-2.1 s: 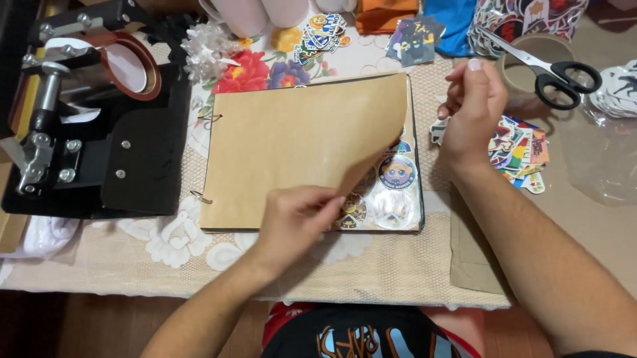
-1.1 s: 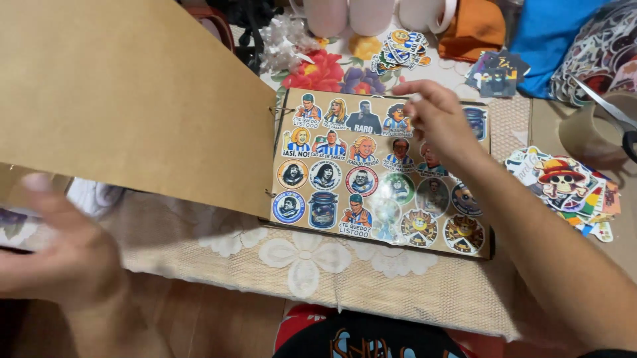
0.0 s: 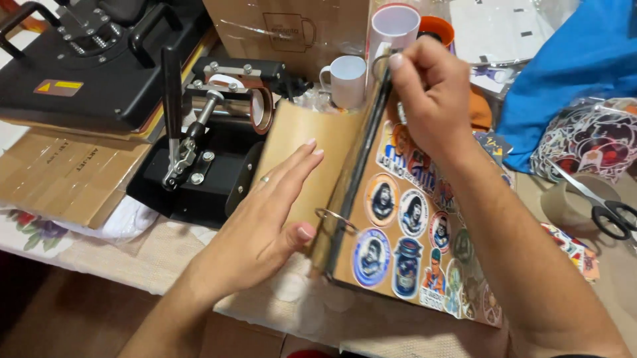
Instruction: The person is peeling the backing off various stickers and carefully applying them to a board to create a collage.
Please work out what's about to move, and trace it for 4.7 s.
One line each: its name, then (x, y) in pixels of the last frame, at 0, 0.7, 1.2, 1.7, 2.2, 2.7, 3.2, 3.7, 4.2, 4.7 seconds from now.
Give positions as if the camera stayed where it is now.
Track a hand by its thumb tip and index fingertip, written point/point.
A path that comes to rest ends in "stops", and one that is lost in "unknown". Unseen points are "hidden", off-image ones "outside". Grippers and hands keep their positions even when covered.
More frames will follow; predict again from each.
ring-bound kraft sticker album: (413, 214) (396, 197) (374, 243) (380, 223) (383, 212) stops
round blue cartoon sticker: hidden hidden hidden (464, 249) (463, 243) (463, 243) (463, 243) (468, 232) (422, 204) (428, 215)
pale green figure sticker: (455, 286) (389, 279) (358, 276) (367, 261) hidden hidden hidden hidden (391, 257) (391, 257)
round sun-lion emblem sticker: (473, 296) (425, 298) (388, 295) (398, 273) (408, 271) (417, 270) stops
round sun-lion emblem sticker: (492, 304) (453, 313) (438, 316) (454, 287) (458, 274) stops
left hand: (308, 230)/(323, 154) (413, 198)/(434, 184) (414, 194)/(433, 193) (433, 229)/(447, 230) (451, 310)/(463, 303) (438, 302)/(464, 242) (448, 278)/(435, 256) (449, 277)/(444, 250) (429, 211)/(424, 203) (428, 221)/(424, 205)
right hand: (395, 58)/(403, 84) (267, 74)/(279, 75) (303, 152)/(316, 145) (507, 199)/(487, 227) (479, 226)/(483, 215) (457, 288)/(460, 253) (463, 265)/(470, 235) (486, 240)/(488, 240) (440, 199)/(437, 208) (435, 209)/(435, 225)

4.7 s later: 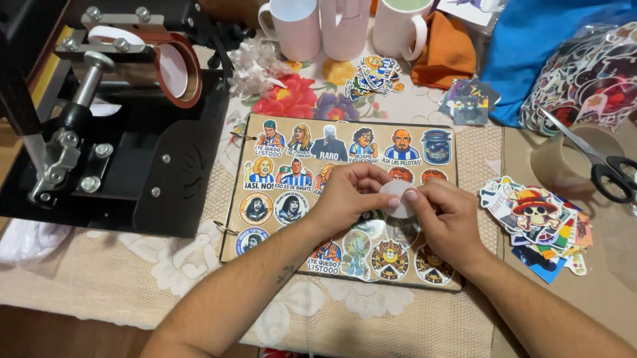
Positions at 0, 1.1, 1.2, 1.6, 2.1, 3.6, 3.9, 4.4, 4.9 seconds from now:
round blue cartoon sticker: (398, 199) (395, 201) (396, 199) (400, 199) (398, 202) (520, 211) stops
left hand: (400, 204)/(395, 182) (400, 210)/(391, 166) (400, 207)/(390, 165) (400, 204)/(396, 165) (398, 211)/(397, 164) outside (339, 230)/(352, 212) (336, 255)/(349, 210) (334, 256)/(348, 209)
right hand: (407, 190)/(408, 208) (408, 191)/(408, 206) (409, 189)/(408, 205) (412, 189)/(409, 205) (410, 193)/(409, 210) (362, 273)/(371, 225) (364, 239)/(370, 232) (369, 251)/(378, 246) (378, 256)/(389, 253)

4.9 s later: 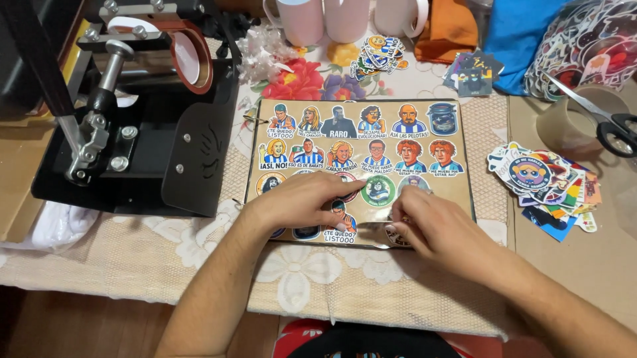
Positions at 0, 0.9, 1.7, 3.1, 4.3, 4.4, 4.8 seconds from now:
pale green figure sticker: (374, 231) (384, 193) (383, 198) (390, 184) (391, 183) (391, 183) (388, 187)
left hand: (349, 227)/(360, 182) (385, 192)/(379, 191) (389, 210)/(382, 206) (385, 196)/(391, 203) (385, 192)/(389, 201) (386, 193)/(389, 204) (377, 186)/(378, 204)
right hand: (391, 224)/(402, 221) (388, 210)/(398, 215) (388, 210)/(394, 218) (392, 198)/(396, 190) (393, 199)/(392, 194) (392, 199)/(394, 196) (401, 193)/(393, 188)

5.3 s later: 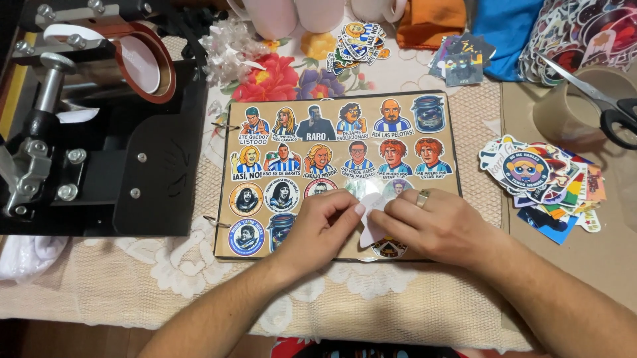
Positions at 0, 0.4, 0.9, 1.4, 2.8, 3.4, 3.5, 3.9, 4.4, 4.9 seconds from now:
pale green figure sticker: (371, 219) (373, 223) (371, 219) (368, 173) (381, 160) (545, 148) stops
left hand: (362, 204)/(364, 221) (360, 206)/(364, 224) (352, 203)/(357, 218) (350, 202)/(362, 188) (301, 158)/(316, 151) (372, 257)/(374, 199) (372, 257)/(371, 196) (376, 260)/(378, 192) (372, 270)/(383, 197) (370, 274)/(384, 198)
right hand: (384, 222)/(376, 215) (388, 228)/(378, 217) (390, 228)/(381, 215) (393, 236)/(383, 222) (401, 171)/(401, 164) (396, 238)/(393, 198) (393, 239)/(389, 205) (388, 226)/(389, 218) (396, 231)/(397, 231) (402, 234)/(404, 234)

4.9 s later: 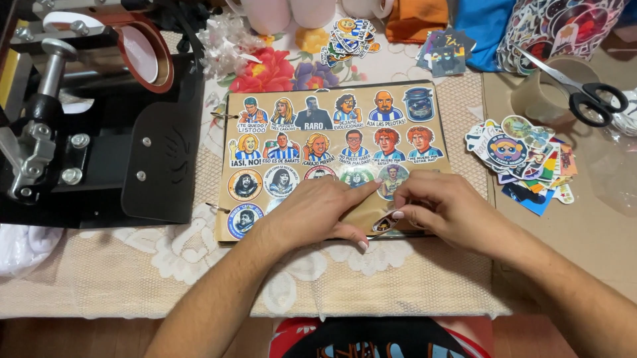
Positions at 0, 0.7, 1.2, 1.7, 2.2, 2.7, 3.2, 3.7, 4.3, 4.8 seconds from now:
round sun-lion emblem sticker: (385, 223) (426, 159) (366, 158) (374, 152) (362, 182) (377, 184) (452, 169) (526, 154) stops
left hand: (368, 250)/(378, 180) (357, 184)/(370, 180) (360, 193)/(376, 182) (322, 169)/(341, 162) (355, 184)/(357, 182) (361, 184)/(360, 171) (339, 168)/(346, 168) (343, 165)/(363, 171) (353, 183)/(365, 166) (354, 187)/(366, 166)
right hand: (396, 211)/(399, 211) (440, 167)/(425, 158) (369, 152)/(348, 159) (395, 162)/(384, 152) (381, 194)/(380, 160) (371, 190)/(373, 175) (421, 146)/(418, 139) (459, 195)/(460, 173) (390, 210)/(392, 213) (408, 202)/(403, 208)

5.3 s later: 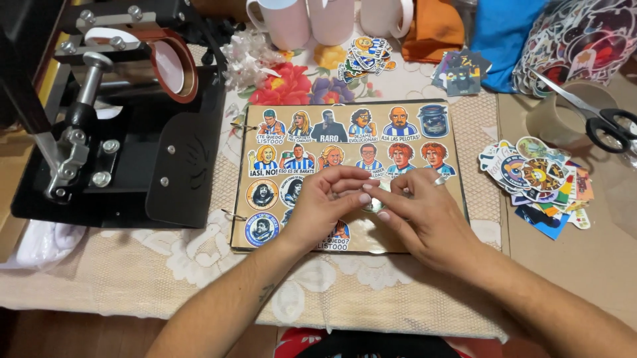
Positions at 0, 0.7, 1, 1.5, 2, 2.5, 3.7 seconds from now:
round sun-lion emblem sticker: (438, 236) (438, 236) (438, 236) (438, 236) (438, 236) (438, 237) (387, 191)
left hand: (366, 197)/(366, 172) (227, 32)/(226, 30) (217, 43)/(227, 34) (287, 32)/(277, 36) (428, 268)/(437, 189) (427, 271)/(441, 197) (378, 200)/(375, 187)
right hand: (384, 212)/(367, 188) (399, 197)/(395, 174) (399, 197)/(395, 175) (433, 185)/(429, 165) (439, 253)/(439, 214) (450, 233)/(454, 230) (414, 190)/(403, 185)

